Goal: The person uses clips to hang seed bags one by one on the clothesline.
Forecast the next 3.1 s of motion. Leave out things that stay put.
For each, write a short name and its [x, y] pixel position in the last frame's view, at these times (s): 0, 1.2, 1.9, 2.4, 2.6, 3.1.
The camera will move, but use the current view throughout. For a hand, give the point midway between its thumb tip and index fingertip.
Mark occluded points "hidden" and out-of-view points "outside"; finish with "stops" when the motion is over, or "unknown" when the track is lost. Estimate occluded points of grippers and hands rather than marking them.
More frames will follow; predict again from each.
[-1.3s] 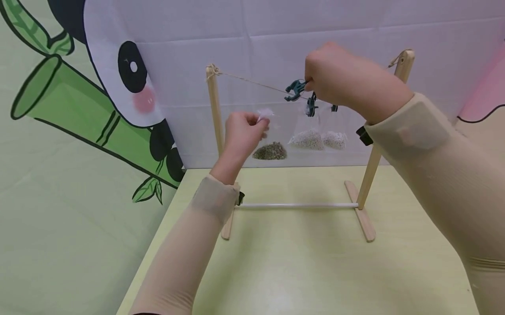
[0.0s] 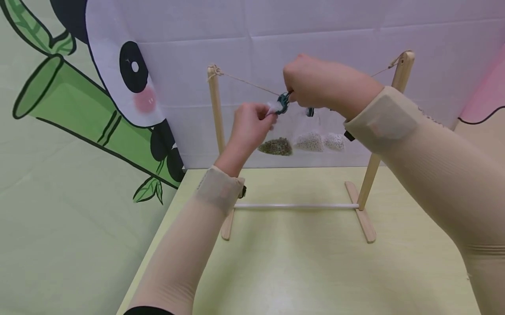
clear bag of greenish-brown seeds: [275, 140] [286, 140] stops
left hand: [271, 117] [268, 121] [260, 130] [256, 141] [255, 146] [251, 159]
right hand: [285, 103] [286, 98] [304, 97] [327, 114] [337, 122] [351, 150]

